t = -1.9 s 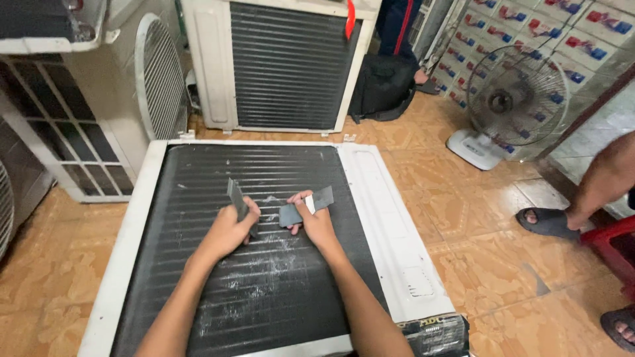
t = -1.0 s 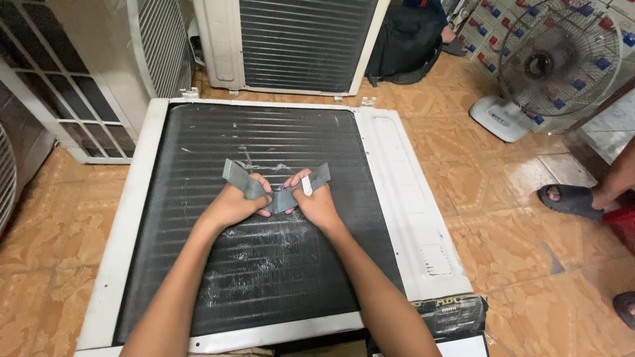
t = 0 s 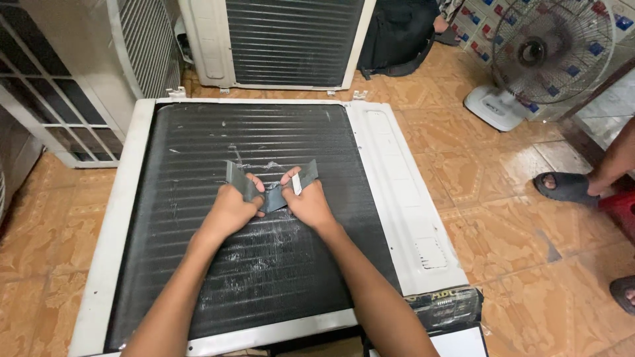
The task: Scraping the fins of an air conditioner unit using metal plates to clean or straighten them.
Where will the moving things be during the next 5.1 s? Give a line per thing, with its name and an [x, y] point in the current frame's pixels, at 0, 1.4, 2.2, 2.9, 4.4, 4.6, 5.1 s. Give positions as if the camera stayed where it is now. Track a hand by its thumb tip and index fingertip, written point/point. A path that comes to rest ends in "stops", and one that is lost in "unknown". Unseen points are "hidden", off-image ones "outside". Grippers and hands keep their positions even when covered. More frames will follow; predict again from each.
gray metal plate: [246, 186] [242, 183] [236, 173] [204, 177] [194, 170] [186, 181] [186, 181]
gray metal plate with white label: [293, 185] [290, 187] [320, 164] [324, 173] [337, 182] [344, 179] [345, 179]
left hand: [263, 200]/[267, 192] [259, 198]/[265, 187] [242, 187]/[237, 177] [196, 152]/[208, 150] [213, 151]/[208, 170] [184, 142]/[177, 166] [178, 142]/[182, 163]
right hand: [287, 188]/[282, 184] [283, 188]/[280, 183] [310, 170]/[307, 172] [327, 151]/[314, 154] [353, 143]/[339, 163] [373, 143]/[355, 161] [373, 144]/[354, 164]

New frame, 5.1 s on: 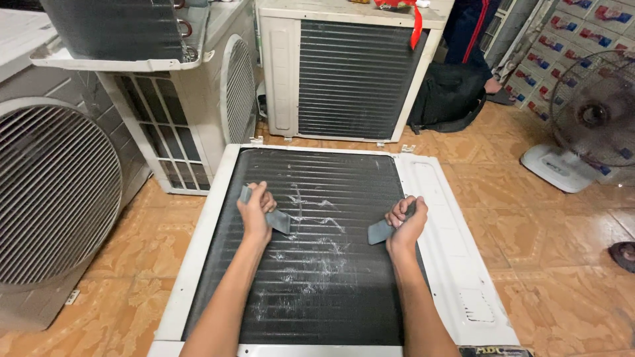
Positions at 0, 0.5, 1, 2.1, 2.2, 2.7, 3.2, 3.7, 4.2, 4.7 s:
gray metal plate: [265, 210] [267, 211] [272, 212] [275, 213] [275, 213] [278, 215] stops
gray metal plate with white label: [393, 222] [388, 224] [389, 224] [385, 225] [387, 225] [384, 225] stops
left hand: [264, 180]/[264, 196] [267, 180]/[258, 201] [278, 184]/[267, 201] [281, 187]/[272, 203] [279, 184]/[269, 203] [282, 187]/[274, 205] [286, 189]/[279, 206] [288, 190]/[280, 207] [284, 193]/[277, 208] [279, 192]/[273, 211]
right hand: [420, 194]/[402, 210] [417, 196]/[400, 211] [412, 195]/[398, 211] [415, 199]/[399, 213] [419, 200]/[402, 213] [415, 201]/[399, 214] stops

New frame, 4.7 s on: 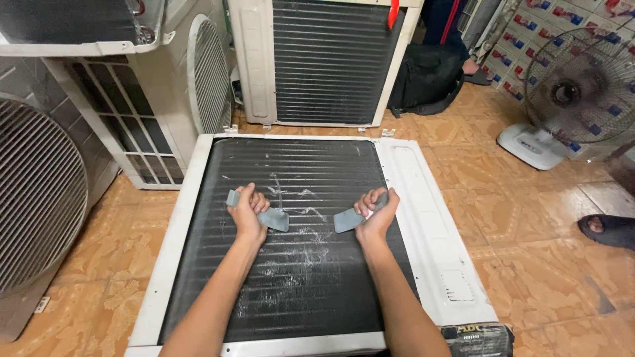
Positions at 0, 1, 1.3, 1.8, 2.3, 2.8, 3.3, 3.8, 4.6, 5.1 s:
gray metal plate: [258, 210] [265, 212] [265, 211] [267, 212] [284, 208] [288, 206] [277, 198] [281, 201] [272, 196] [272, 196]
gray metal plate with white label: [361, 213] [357, 214] [357, 213] [354, 214] [349, 211] [349, 211] [359, 204] stops
left hand: [254, 183]/[249, 203] [262, 186]/[257, 204] [264, 186]/[260, 204] [267, 186]/[260, 203] [299, 205]/[294, 197] [296, 224]/[302, 212] [288, 209]/[293, 204] [293, 212]/[298, 209] [281, 209]/[286, 205] [281, 208]/[286, 204]
right hand: [391, 188]/[375, 202] [387, 188]/[371, 202] [384, 186]/[368, 201] [381, 186]/[367, 201] [352, 183]/[345, 190] [337, 215]/[334, 203] [349, 202]/[346, 195] [351, 192]/[345, 191] [347, 198]/[338, 199] [351, 194]/[344, 196]

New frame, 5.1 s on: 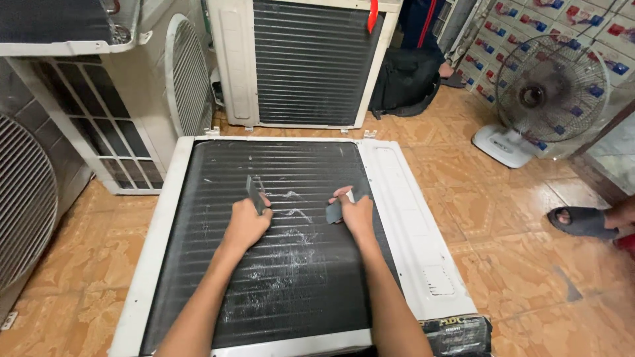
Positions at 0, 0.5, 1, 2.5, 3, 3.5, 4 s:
gray metal plate: [256, 198] [258, 198] [256, 199] [263, 202] [269, 206] [264, 201] [271, 208]
left hand: [265, 210]/[270, 206] [269, 212]/[274, 207] [270, 208]/[273, 206] [274, 219]/[280, 214] [280, 218]/[286, 213] [277, 218]/[282, 213] [278, 218]/[280, 212]
right hand: [335, 194]/[328, 196] [344, 192]/[338, 192] [344, 190]/[337, 190] [340, 194]/[331, 191] [334, 195]/[325, 195] [333, 195]/[325, 197] [323, 199]/[318, 198]

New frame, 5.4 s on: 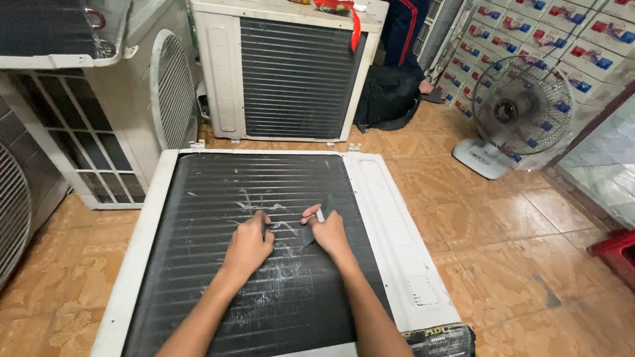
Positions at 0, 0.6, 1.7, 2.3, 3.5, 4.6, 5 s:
gray metal plate: [263, 222] [264, 216] [261, 218] [255, 214] [252, 214] [228, 205] [239, 203]
gray metal plate with white label: [317, 220] [322, 217] [318, 212] [313, 214] [307, 212] [320, 201] [310, 199]
left hand: [267, 232]/[268, 224] [275, 228]/[274, 223] [275, 221]/[275, 216] [271, 217]/[265, 225] [267, 216]/[264, 218] [241, 216]/[240, 209] [237, 218]/[234, 206]
right hand: [307, 217]/[305, 217] [317, 199]/[311, 212] [306, 211]/[303, 210] [301, 213]/[297, 213] [298, 208]/[293, 208] [310, 203]/[308, 209] [306, 208]/[309, 212]

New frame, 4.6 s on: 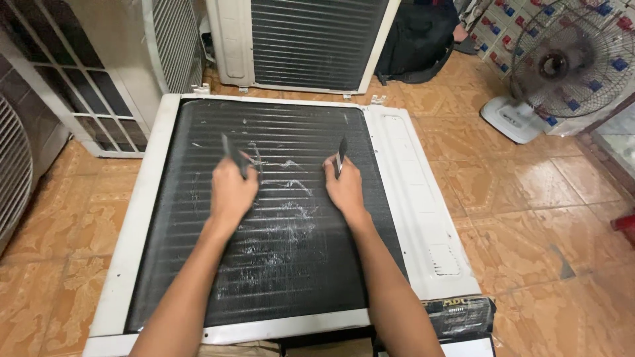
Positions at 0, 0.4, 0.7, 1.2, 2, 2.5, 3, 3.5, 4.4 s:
gray metal plate: [237, 159] [249, 157] [254, 158] [239, 158] [233, 159] [244, 163] [245, 160] [256, 168] [263, 171]
gray metal plate with white label: [340, 159] [328, 156] [334, 159] [331, 172] [334, 172] [343, 161] [346, 175] [333, 169] [335, 169]
left hand: [252, 171]/[251, 164] [247, 174]/[244, 160] [251, 173]/[253, 151] [254, 157]/[247, 167] [246, 157]/[234, 170] [258, 159]/[258, 171] [260, 161]/[257, 172] [267, 173]/[265, 178] [274, 177]/[269, 182]
right hand: [328, 161]/[325, 167] [324, 166]/[327, 170] [327, 167]/[323, 169] [325, 177]/[321, 175] [330, 177]/[322, 175] [331, 160]/[330, 163] [349, 152]/[343, 171] [323, 166]/[324, 176] [324, 166]/[320, 178]

